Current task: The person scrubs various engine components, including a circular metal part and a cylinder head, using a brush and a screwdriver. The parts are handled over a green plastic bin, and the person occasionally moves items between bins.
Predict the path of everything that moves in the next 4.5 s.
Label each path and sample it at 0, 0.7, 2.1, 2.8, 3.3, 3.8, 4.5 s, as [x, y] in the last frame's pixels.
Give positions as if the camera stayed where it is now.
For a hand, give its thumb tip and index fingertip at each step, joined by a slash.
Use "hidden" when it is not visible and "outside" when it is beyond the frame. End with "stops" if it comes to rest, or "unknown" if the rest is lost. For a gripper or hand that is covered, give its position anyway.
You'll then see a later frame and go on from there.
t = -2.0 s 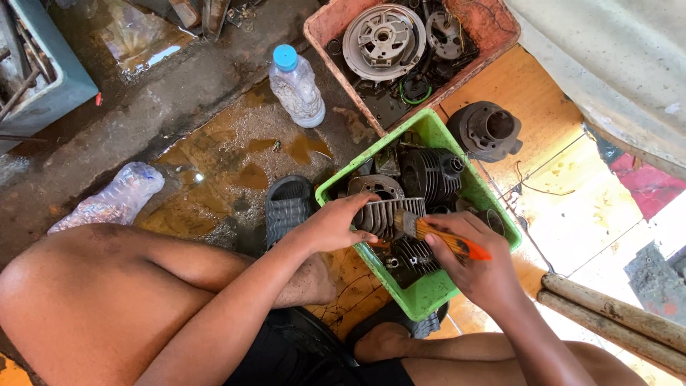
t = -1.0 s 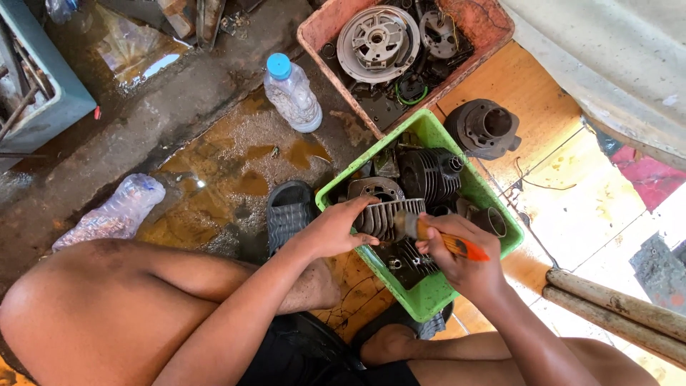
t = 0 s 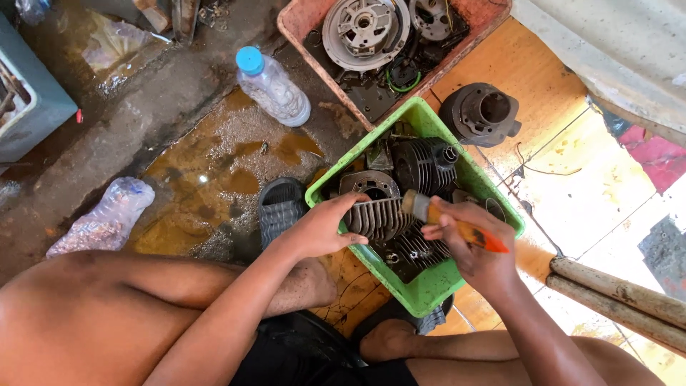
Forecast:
round finned cylinder head: [378, 218] [383, 221] [378, 223] [379, 218] [380, 217] [378, 218] [350, 179]
orange-handled brush: [454, 223] [438, 230] [420, 251] [427, 242] [434, 237] [439, 237] [432, 226]
left hand: [367, 241]/[367, 197] [386, 241]/[374, 199] [373, 247]/[372, 201] [382, 242]/[381, 196] [381, 244]/[378, 200] [378, 240]/[374, 206] [360, 180]/[347, 172]
right hand: [444, 215]/[433, 201] [416, 225]/[411, 211] [401, 248]/[389, 232] [411, 231]/[402, 218] [416, 232]/[409, 222] [420, 229]/[414, 218] [417, 239]/[427, 239]

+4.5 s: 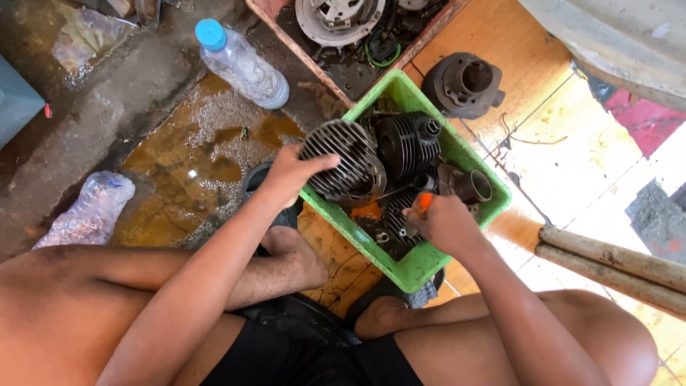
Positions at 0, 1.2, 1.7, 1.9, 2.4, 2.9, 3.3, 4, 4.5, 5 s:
round finned cylinder head: [338, 160] [316, 148] [318, 138] [322, 142] [342, 150] [377, 200] [444, 193] [538, 164] [532, 164] [547, 161]
orange-handled brush: [423, 204] [346, 213] stops
gray-brown engine cylinder block: [464, 187] [464, 187] [464, 187] [464, 187] [464, 187] [464, 187] [460, 192] [455, 198] [449, 203] [449, 204]
left hand: [347, 161]/[334, 153] [278, 126]/[303, 134] [278, 122]/[303, 130] [284, 123]/[306, 131] [309, 136]/[321, 141] [338, 161]/[348, 172] [391, 152]/[387, 166] [445, 200]/[405, 194] [448, 196]/[420, 195] [441, 222]/[416, 207]
right hand: [410, 218]/[420, 218] [412, 125]/[433, 121] [430, 133]/[446, 127] [447, 125]/[459, 128] [415, 185]/[425, 193] [382, 191]/[376, 172] [427, 181]/[438, 162] [544, 135]/[543, 156] [528, 135]/[532, 156] [533, 133]/[550, 154]

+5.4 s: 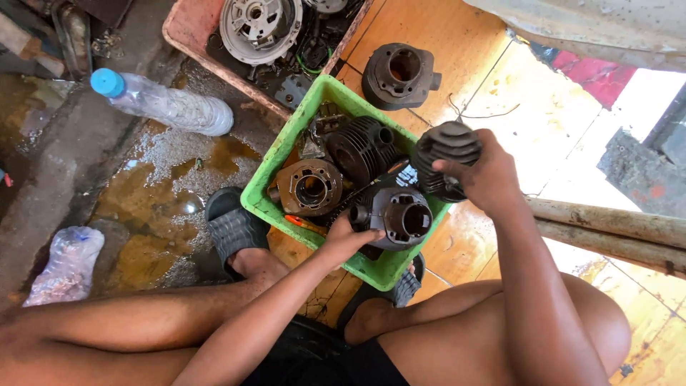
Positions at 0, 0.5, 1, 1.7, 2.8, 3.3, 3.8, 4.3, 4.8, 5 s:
round finned cylinder head: [447, 161] [429, 166] [414, 169] [418, 182] stops
gray-brown engine cylinder block: [399, 218] [396, 225] [397, 225] [372, 214] [388, 223] [400, 204] [406, 184] [384, 189] [398, 194] [399, 192]
small dark ribbed metal shaft: hidden hidden hidden hidden hidden [343, 213] [380, 202] [385, 216] hidden hidden
left hand: [388, 235]/[377, 220] [379, 244]/[366, 217] [351, 246]/[351, 218] [326, 233]/[325, 237] [354, 238]/[341, 211] [349, 224]/[344, 218] [375, 217]/[382, 196] [397, 229]/[385, 199] [356, 242]/[354, 224] [352, 246]/[346, 210]
right hand: [429, 162]/[465, 143] [427, 182]/[448, 152] [425, 185]/[434, 158] [358, 209]/[366, 188] [389, 223]/[402, 197] [402, 197]/[419, 187] [405, 166]/[415, 174] [380, 173]/[388, 191] [400, 163]/[411, 181] [407, 156]/[415, 179]

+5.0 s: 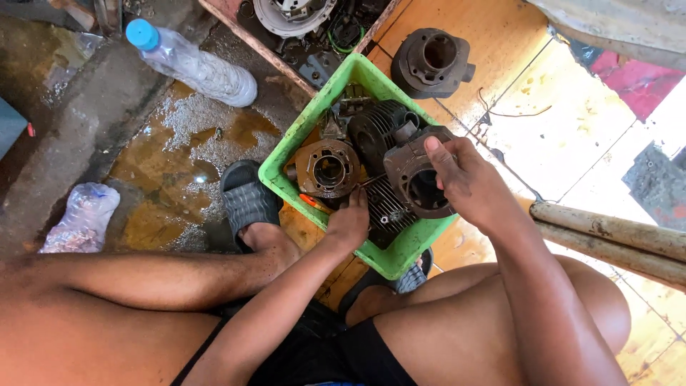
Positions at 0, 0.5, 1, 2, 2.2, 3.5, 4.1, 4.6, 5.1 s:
gray-brown engine cylinder block: [421, 174] [417, 174] [420, 176] [405, 198] [401, 200] [403, 200] [401, 206] stops
long black-handled screwdriver: [370, 182] hidden hidden [353, 202] [344, 207] [324, 209] [346, 180] [433, 196] [491, 196]
left hand: [364, 230]/[360, 193] [366, 217]/[364, 182] [357, 215]/[347, 200] [342, 214]/[342, 222] [332, 220]/[327, 226] [293, 221]/[287, 242] [283, 150]/[274, 174] [331, 127]/[337, 105] [336, 127]/[332, 107]
right hand: [432, 138]/[437, 164] [426, 141]/[432, 165] [426, 146]/[435, 166] [394, 202]/[426, 169] [391, 209]/[420, 172] [398, 178]/[409, 170] [366, 204]/[373, 192] [450, 223]/[476, 234] [517, 239]/[528, 232]

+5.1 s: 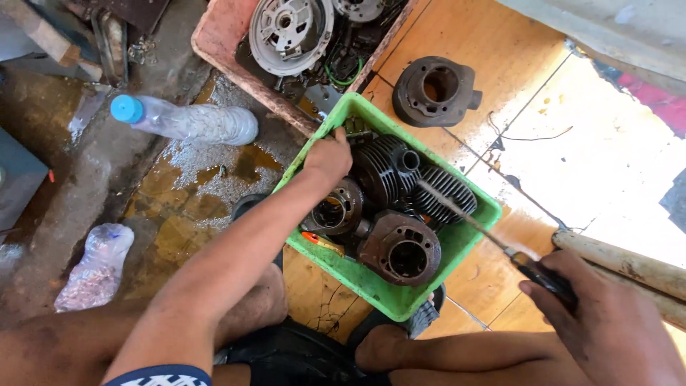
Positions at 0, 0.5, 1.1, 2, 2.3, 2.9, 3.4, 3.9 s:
long black-handled screwdriver: [499, 244] [499, 254] [477, 255] [467, 296] [474, 261] [399, 283] [392, 271] [392, 268]
small square metal valve part: hidden hidden hidden [300, 209] [308, 206] [316, 215] [324, 209] [320, 207]
left hand: [340, 150]/[335, 128] [323, 165]/[328, 145] [332, 170]/[327, 130] [301, 245]/[311, 200] [316, 231]/[325, 199] [305, 192]/[318, 196] [316, 205]/[324, 189] [317, 211]/[321, 190]
right hand: [531, 292]/[544, 282] [528, 310]/[549, 296] [504, 309]/[528, 296] [497, 359]/[519, 327] [512, 320]/[498, 280] [432, 332]/[422, 288] [415, 308]/[409, 280] [417, 301]/[409, 278]

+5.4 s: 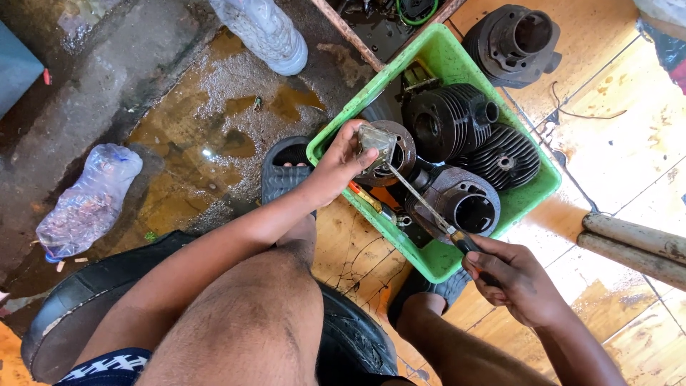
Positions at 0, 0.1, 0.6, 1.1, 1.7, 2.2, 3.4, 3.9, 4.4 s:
small square metal valve part: [376, 145] [376, 144] [376, 146] [377, 146] [380, 151] [379, 150] [379, 147] [367, 156] [362, 158]
left hand: [377, 152]/[376, 129] [377, 154]/[376, 129] [375, 156]/[374, 126] [377, 158]/[375, 130] [381, 164]/[381, 133] [384, 168]/[380, 135] [384, 163]/[386, 135] [367, 155]/[369, 137] [357, 151]/[364, 137]
right hand: [472, 254]/[456, 257] [472, 254]/[455, 254] [477, 257]/[453, 241] [476, 260]/[456, 240] [470, 270]/[465, 245] [465, 269]/[455, 243] [457, 269]/[454, 229] [480, 265]/[484, 239] [485, 262]/[488, 249]

